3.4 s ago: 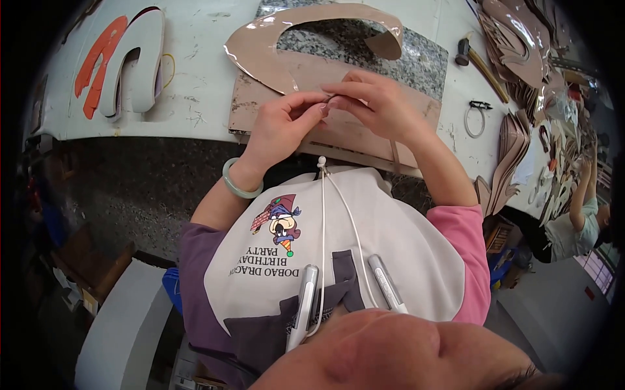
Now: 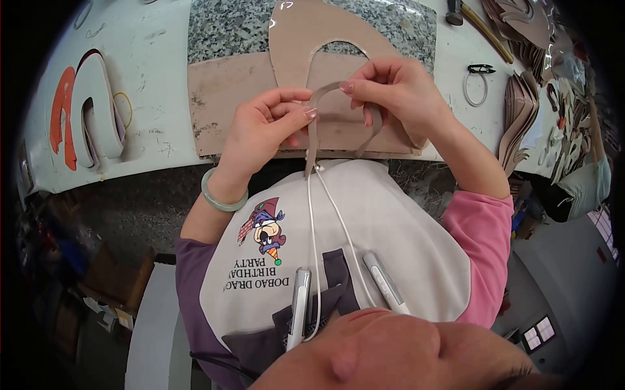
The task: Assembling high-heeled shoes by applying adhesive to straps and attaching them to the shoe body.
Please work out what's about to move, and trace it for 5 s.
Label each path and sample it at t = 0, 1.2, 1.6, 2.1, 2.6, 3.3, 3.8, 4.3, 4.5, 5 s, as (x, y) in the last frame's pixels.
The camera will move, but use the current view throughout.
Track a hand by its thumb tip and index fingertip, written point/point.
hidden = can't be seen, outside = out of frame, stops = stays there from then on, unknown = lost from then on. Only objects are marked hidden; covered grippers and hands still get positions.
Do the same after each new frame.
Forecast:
glossy beige shoe upper: (327, 21) (327, 21) (327, 21) (327, 21) (327, 21) (327, 21) (319, 36) (365, 40) (377, 45) (378, 53)
long thin beige strap: (337, 86) (326, 62) (320, 62) (322, 67) (319, 66) (314, 62) (323, 62) (362, 64) (369, 67) (371, 72)
left hand: (308, 112)/(310, 97) (301, 89)/(303, 92) (296, 90)/(296, 100) (298, 100)/(294, 115) (296, 99)/(293, 111) (285, 82)/(280, 95) (312, 65)/(306, 54) (341, 60)/(330, 51) (352, 63)/(337, 54) (358, 67)/(373, 42)
right hand: (347, 89)/(350, 93) (335, 66)/(333, 65) (332, 68)/(333, 67) (339, 72)/(339, 71) (333, 68)/(337, 68) (322, 57)/(324, 46) (332, 68)/(340, 63) (374, 83)/(382, 86) (381, 82)/(389, 89) (385, 77)/(393, 83)

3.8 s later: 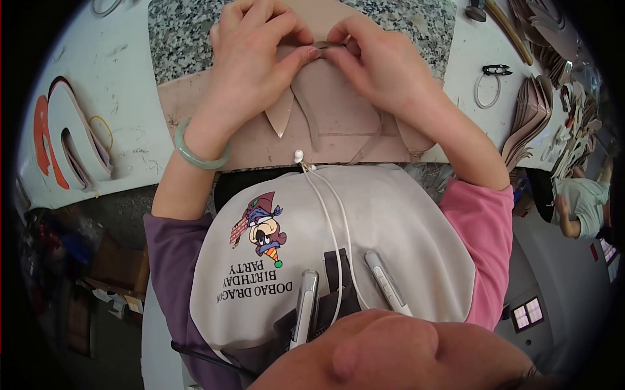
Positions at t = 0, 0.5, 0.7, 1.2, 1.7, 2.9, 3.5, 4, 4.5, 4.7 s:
glossy beige shoe upper: (320, 18) (384, 23) (400, 31) (399, 43) (358, 88) (357, 95) (363, 90) (363, 86) (355, 93) (349, 103)
long thin beige strap: (324, 46) (369, 50) (377, 54) (379, 58) (364, 99) (367, 94) (378, 96) (368, 97) (362, 99) (357, 103)
left hand: (312, 51)/(305, 38) (345, 45)/(333, 34) (358, 49)/(341, 39) (365, 52)/(382, 24) (337, 103)/(325, 89) (329, 125)/(323, 119) (324, 104)/(318, 98) (320, 104)/(317, 97) (317, 116)/(313, 109) (312, 131)/(307, 123)
right hand: (334, 53)/(343, 47) (381, 71)/(390, 74) (390, 69)/(398, 77) (394, 64)/(403, 71) (388, 111)/(396, 109) (378, 98)/(389, 96) (389, 112)/(401, 113) (384, 124)/(392, 129) (383, 104)/(393, 112) (375, 103)/(387, 110)

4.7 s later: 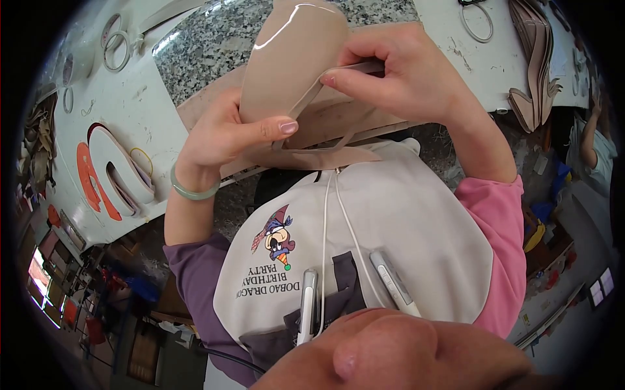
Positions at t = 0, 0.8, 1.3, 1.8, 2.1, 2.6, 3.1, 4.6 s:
glossy beige shoe upper: (281, 78) (277, 75) (277, 72) (257, 72) (228, 114) (269, 130) (258, 136) (217, 132)
long thin beige strap: (320, 85) (325, 79) (320, 73) (313, 62) (306, 34) (451, 98) (499, 109) (279, 80)
left hand: (290, 123)/(286, 119) (276, 125)/(279, 96) (261, 127)/(280, 91) (260, 92)/(273, 69) (247, 71)/(262, 60) (220, 59)/(230, 48) (202, 130)/(212, 137) (313, 103)/(318, 93)
right hand: (336, 78)/(353, 80) (346, 80)/(350, 80) (347, 66)/(347, 63) (337, 58)/(337, 50) (317, 36)/(319, 29) (510, 125)/(515, 117) (518, 129)/(510, 120) (323, 112)/(317, 114)

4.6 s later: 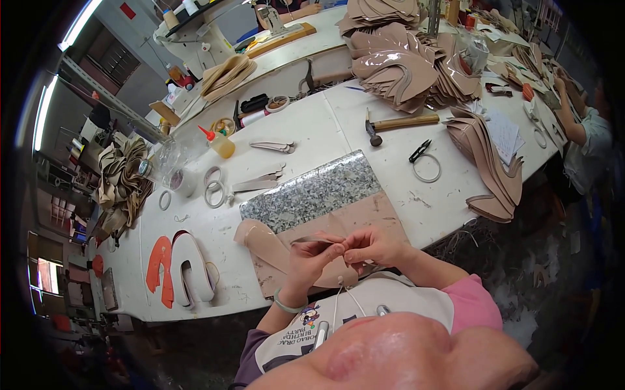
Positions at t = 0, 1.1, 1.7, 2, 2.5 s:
glossy beige shoe upper: (283, 258) (305, 267) (284, 271) stops
long thin beige strap: (322, 240) (388, 183) (336, 194) stops
curled thin beige strap: (303, 86) (303, 86) (303, 86) (298, 92) (296, 75)
left hand: (340, 248)/(342, 241) (276, 239)/(245, 230) (238, 248)/(220, 240) (224, 257)/(224, 251) (222, 258)/(225, 250)
right hand: (346, 253)/(343, 255) (390, 191)/(378, 191) (339, 188)/(333, 187) (308, 82)/(306, 81) (303, 52)/(304, 51)

